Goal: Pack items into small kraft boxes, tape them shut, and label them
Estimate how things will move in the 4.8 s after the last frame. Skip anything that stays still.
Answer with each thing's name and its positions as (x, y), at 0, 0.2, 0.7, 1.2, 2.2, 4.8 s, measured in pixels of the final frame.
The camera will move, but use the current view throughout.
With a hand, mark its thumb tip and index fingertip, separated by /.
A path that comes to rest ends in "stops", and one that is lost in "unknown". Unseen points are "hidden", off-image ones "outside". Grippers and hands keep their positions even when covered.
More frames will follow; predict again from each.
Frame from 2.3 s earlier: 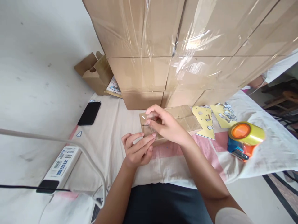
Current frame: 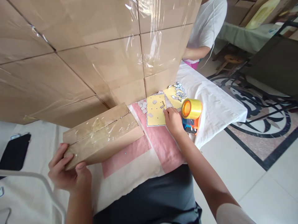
small kraft box: (103, 137) (104, 136) (104, 135) (117, 126) (106, 130) (195, 69)
left hand: (88, 162)/(72, 159) (89, 162)/(74, 158) (87, 162)/(72, 159) (83, 164)/(73, 161) (77, 159)/(71, 156) outside
right hand: (165, 111)/(163, 115) (164, 110)/(163, 116) (150, 115)/(153, 119) (136, 118)/(138, 123) (135, 132)/(132, 124) (97, 105)/(92, 105)

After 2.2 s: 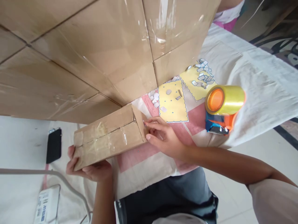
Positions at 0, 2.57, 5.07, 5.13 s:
small kraft box: (111, 138) (241, 31) stops
small kraft box: (10, 108) (10, 108) (113, 120) (112, 122)
printed snack pouch: (49, 111) (49, 111) (49, 111) (133, 138)
left hand: (89, 166)/(84, 161) outside/(7, 148) (79, 131)/(82, 124) (76, 135)/(79, 125)
right hand: (145, 136)/(141, 125) (99, 107)/(95, 107) (109, 199)/(96, 192) (114, 188)/(100, 182)

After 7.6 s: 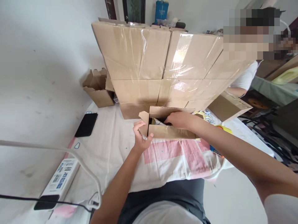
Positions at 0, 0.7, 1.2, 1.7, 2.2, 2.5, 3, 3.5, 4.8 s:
printed snack pouch: (159, 122) (173, 125) hidden hidden hidden hidden hidden hidden hidden
tape dispenser with yellow roll: (223, 138) (223, 138) (223, 138) (223, 138) (221, 139) (213, 143) (204, 162) (204, 196) (220, 139)
left hand: (152, 134)/(143, 125) (157, 141)/(152, 120) (153, 130)/(151, 118) (160, 131)/(163, 123) (177, 136)/(180, 126) (184, 142)/(190, 130) (202, 178)/(202, 183) (180, 198)/(179, 197) (174, 137)/(175, 143)
right hand: (172, 123)/(165, 125) (208, 134)/(214, 120) (191, 123)/(200, 110) (196, 122)/(190, 120) (228, 137)/(231, 136) (210, 139)/(208, 138) (217, 162)/(203, 170) (226, 183)/(221, 213) (223, 133)/(236, 124)

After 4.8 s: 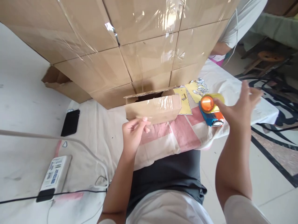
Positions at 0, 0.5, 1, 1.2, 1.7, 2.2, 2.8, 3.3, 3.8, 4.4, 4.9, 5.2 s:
small kraft box: (153, 107) (153, 107) (151, 107) (150, 106) (153, 106) (154, 107) (155, 108) (156, 109) (156, 109) (152, 110) (147, 110) (142, 108)
strip of clear tape: (146, 132) (153, 140) (172, 117) (151, 116) (145, 104) (148, 104) hidden hidden hidden hidden hidden hidden
left hand: (147, 117)/(150, 124) (151, 138)/(152, 136) (130, 110)/(129, 92) (133, 114)/(134, 97) (142, 114)/(141, 103) (143, 115)/(145, 110) (148, 123)/(149, 117) (146, 120)/(148, 116) (145, 120)/(148, 117) (144, 119)/(146, 117) (140, 118)/(140, 114) (135, 117)/(134, 112)
right hand: (212, 100)/(229, 85) (158, 125)/(154, 128) (171, 107)/(167, 112) (150, 102)/(150, 106) (146, 93)/(144, 97) (145, 92)/(146, 81) (140, 97)/(146, 99) (188, 88)/(185, 90) (176, 100)/(174, 99) (183, 95)/(181, 94) (180, 95)/(180, 93) (181, 96)/(180, 92)

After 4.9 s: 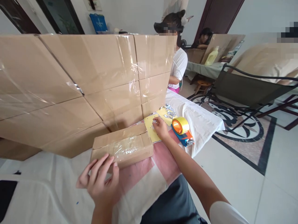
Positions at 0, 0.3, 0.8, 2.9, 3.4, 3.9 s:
small white label sticker: hidden (155, 120) (153, 124) (147, 142) stops
left hand: (114, 162)/(113, 158) (108, 162)/(106, 158) (108, 162)/(106, 158) unknown
right hand: (153, 123)/(153, 120) (154, 123)/(153, 119) (154, 121)/(153, 117) (149, 136)/(146, 136) (148, 142)/(147, 142) (149, 144)/(148, 144)

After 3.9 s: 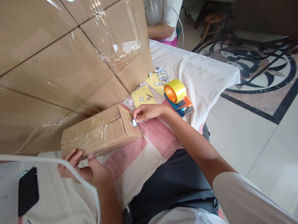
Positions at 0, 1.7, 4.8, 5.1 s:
small kraft box: (101, 133) hidden (170, 44) (168, 44)
right hand: (136, 124)/(137, 123) (132, 127)/(138, 126) (173, 50)/(193, 27) unknown

